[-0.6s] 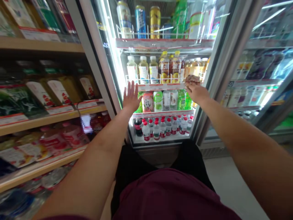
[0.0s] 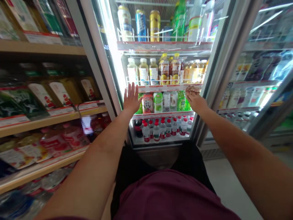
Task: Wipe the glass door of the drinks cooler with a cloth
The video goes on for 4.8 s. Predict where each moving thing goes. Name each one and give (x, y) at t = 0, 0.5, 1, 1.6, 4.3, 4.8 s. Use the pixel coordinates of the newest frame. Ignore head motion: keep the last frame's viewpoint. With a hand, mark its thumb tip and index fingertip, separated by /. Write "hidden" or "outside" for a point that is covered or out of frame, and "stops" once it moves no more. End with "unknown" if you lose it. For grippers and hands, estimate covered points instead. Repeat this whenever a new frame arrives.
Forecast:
crumpled beige cloth: (192, 90) (192, 96) (192, 101) (192, 108) hidden (167, 43)
right hand: (187, 98)/(185, 92) (188, 103)/(185, 96) (190, 108)/(186, 101) (190, 114)/(187, 108) unknown

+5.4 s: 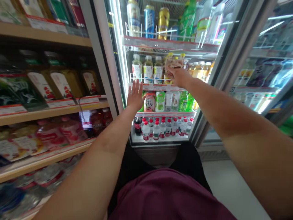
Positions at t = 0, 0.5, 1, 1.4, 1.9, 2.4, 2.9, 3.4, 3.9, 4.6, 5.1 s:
crumpled beige cloth: (173, 65) (172, 77) (169, 90) (168, 96) (167, 102) (166, 106) (166, 110) (160, 122) (156, 115) (150, 104) (152, 82)
right hand: (172, 79)/(166, 67) (171, 88)/(165, 78) (170, 99)/(164, 92) (169, 105)/(163, 98) (169, 112)/(161, 105) unknown

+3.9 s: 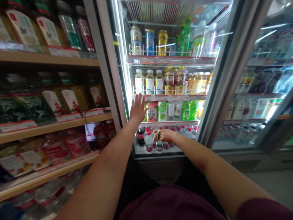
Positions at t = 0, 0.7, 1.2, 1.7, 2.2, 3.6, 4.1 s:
crumpled beige cloth: (160, 125) (153, 114) (154, 94) (162, 68) (187, 64) (159, 123) (160, 117)
left hand: (147, 108)/(145, 96) (147, 107)/(144, 96) (147, 108)/(144, 96) (147, 108)/(145, 97) (147, 108)/(145, 96) (152, 118)/(153, 108) (154, 123)/(159, 114)

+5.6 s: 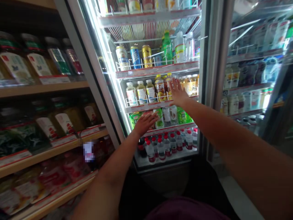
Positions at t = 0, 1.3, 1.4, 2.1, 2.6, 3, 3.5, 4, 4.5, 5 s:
crumpled beige cloth: (155, 115) (149, 73) (148, 70) (135, 73) (135, 89) (137, 100) (141, 115) (147, 131) (152, 142) (155, 147)
left hand: (150, 122)/(158, 118) (149, 82)/(153, 77) (147, 82)/(150, 74) (140, 78)/(130, 69) (140, 92)/(131, 86) (143, 104)/(136, 100) (146, 118)/(141, 116) (150, 134)/(147, 127) (151, 148)/(154, 141) (154, 152)/(157, 150)

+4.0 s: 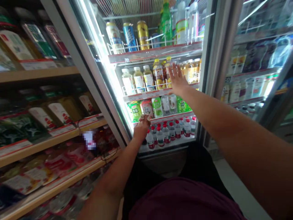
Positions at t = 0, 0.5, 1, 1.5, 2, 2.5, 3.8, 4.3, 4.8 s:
crumpled beige cloth: (146, 120) (151, 131) (154, 135) (158, 126) (157, 101) (155, 77) (128, 61) (131, 82) (139, 112)
left hand: (148, 123)/(146, 116) (149, 136)/(153, 130) (153, 140)/(156, 138) (156, 130)/(159, 130) (154, 106)/(159, 105) (152, 83)/(158, 81) (136, 74)/(132, 57) (139, 93)/(135, 80) (141, 120)/(144, 111)

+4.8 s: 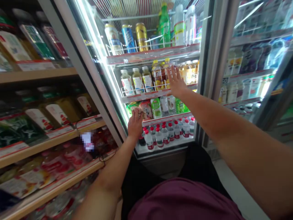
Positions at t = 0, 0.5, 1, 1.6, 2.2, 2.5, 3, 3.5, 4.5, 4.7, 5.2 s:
crumpled beige cloth: (138, 113) (146, 130) (152, 136) (155, 135) (157, 128) (158, 122) (157, 113) (158, 113) (162, 55) (166, 52) (174, 50)
left hand: (140, 121)/(143, 112) (145, 138)/(150, 129) (150, 146)/(156, 138) (154, 144)/(158, 139) (153, 138)/(160, 131) (156, 130)/(161, 124) (162, 119)/(162, 111) (156, 123)/(159, 116) (141, 115)/(138, 106) (143, 116)/(137, 106) (145, 118)/(138, 106)
right hand: (166, 95)/(167, 69) (165, 95)/(167, 69) (167, 95)/(167, 69) (165, 94)/(166, 70) (166, 94)/(167, 71) (168, 97)/(167, 77) (162, 122)/(154, 110) (161, 115)/(154, 110) (164, 62)/(157, 52) (168, 60)/(161, 46) (175, 57)/(172, 45)

